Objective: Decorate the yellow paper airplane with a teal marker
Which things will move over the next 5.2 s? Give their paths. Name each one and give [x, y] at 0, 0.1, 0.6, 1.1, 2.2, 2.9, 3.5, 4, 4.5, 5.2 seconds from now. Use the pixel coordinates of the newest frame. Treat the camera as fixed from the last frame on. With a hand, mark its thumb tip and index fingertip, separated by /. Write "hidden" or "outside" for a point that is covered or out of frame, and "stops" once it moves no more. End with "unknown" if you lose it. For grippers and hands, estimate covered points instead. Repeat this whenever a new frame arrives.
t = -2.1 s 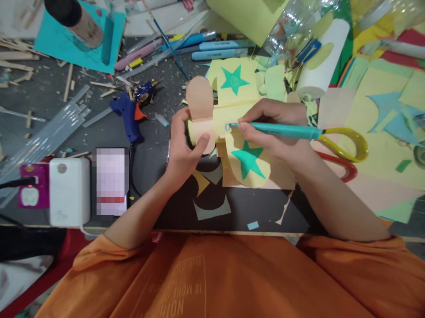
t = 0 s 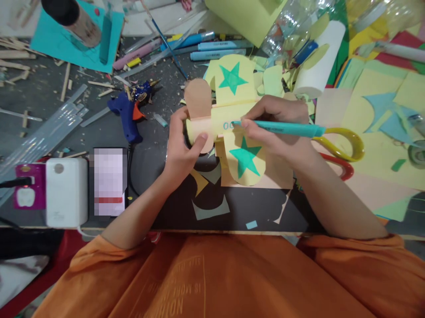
teal marker: [280, 127] [286, 123] [271, 131] [272, 129] [281, 126] [283, 124] [294, 119] [289, 120] [293, 118] [292, 116]
right hand: [239, 122]/[250, 135] [238, 123]/[249, 135] [232, 129]/[239, 139] [234, 128]/[240, 138] [236, 125]/[246, 139] [238, 126]/[248, 137] [247, 119]/[258, 131] [243, 125]/[254, 136] [244, 120]/[256, 130] [245, 114]/[253, 118]

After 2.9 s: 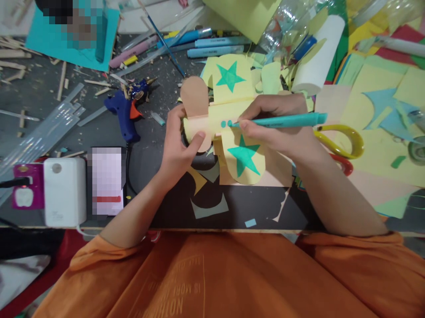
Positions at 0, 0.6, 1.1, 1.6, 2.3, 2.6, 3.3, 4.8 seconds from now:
teal marker: [280, 121] [292, 116] [287, 117] [290, 115] [289, 113] [287, 114] [286, 113] [282, 118]
right hand: [235, 124]/[245, 135] [245, 117]/[255, 129] [240, 123]/[252, 134] [242, 118]/[254, 128] [242, 112]/[250, 116] [235, 111]/[261, 123] [238, 113]/[259, 124] [239, 109]/[253, 122]

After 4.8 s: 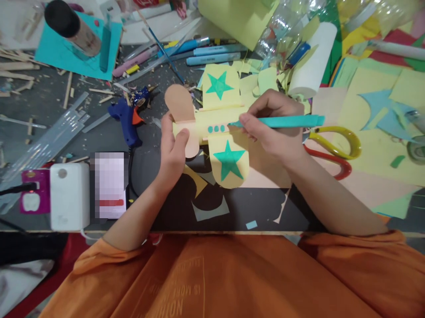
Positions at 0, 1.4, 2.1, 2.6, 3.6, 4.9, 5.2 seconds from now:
teal marker: [278, 122] [280, 120] [279, 120] [280, 119] [294, 110] [286, 117] [289, 115]
right hand: [237, 114]/[251, 126] [237, 115]/[257, 132] [236, 116]/[257, 131] [234, 118]/[256, 132] [247, 102]/[260, 118] [235, 119]/[258, 130] [239, 112]/[259, 129]

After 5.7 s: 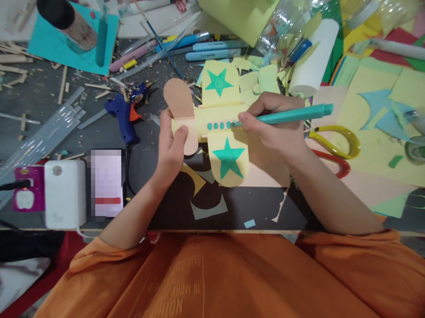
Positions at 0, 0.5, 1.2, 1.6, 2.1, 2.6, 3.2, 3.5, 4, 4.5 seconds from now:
teal marker: [284, 117] [286, 114] [302, 105] [297, 108] [291, 109] [296, 106] stops
right hand: [232, 115]/[254, 131] [237, 108]/[257, 127] [245, 101]/[265, 122] [243, 101]/[265, 121] [242, 111]/[263, 125] [244, 103]/[266, 120] [245, 108]/[264, 123] [246, 104]/[266, 123] [246, 102]/[265, 122] [245, 107]/[264, 123]

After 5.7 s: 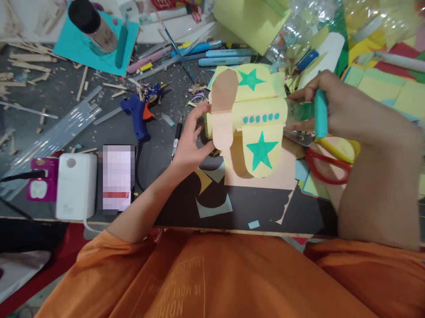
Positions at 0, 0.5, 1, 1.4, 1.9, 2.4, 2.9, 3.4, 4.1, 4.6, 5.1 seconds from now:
yellow paper airplane with stars: [254, 114] [252, 114] [249, 109] [249, 108] [250, 109] [250, 109] [249, 110] [243, 107] stops
teal marker: [321, 112] [365, 78] [270, 130] [259, 134] [259, 134] [268, 131] [275, 128] [267, 132] [261, 136] [257, 142] [249, 148]
right hand: [281, 136]/[304, 103] [388, 37]/[346, 68] [238, 129]/[239, 135] [231, 133]/[233, 140] [230, 132]/[231, 141] [237, 127]/[243, 140] [243, 121]/[251, 134] [242, 127]/[244, 131] [238, 133]/[243, 141] [237, 136]/[239, 146] [229, 144]/[231, 151]

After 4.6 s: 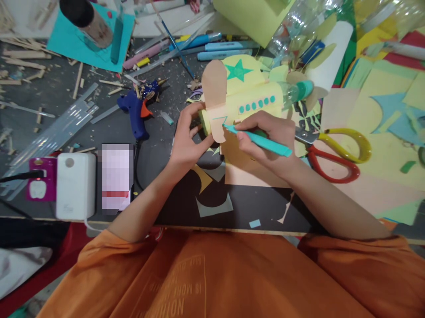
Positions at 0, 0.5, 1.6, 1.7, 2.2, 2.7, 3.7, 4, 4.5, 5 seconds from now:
teal marker: [259, 140] [250, 147] [260, 129] [260, 129] [256, 137] [262, 119] [268, 123] [253, 128] [264, 129] [273, 118]
right hand: [237, 134]/[240, 144] [230, 142]/[231, 149] [232, 126]/[234, 135] [231, 129]/[234, 137] [229, 135]/[237, 146] [234, 118]/[237, 124] [238, 121]/[242, 131] [228, 129]/[229, 134] [232, 129]/[244, 142] [245, 112]/[248, 124]

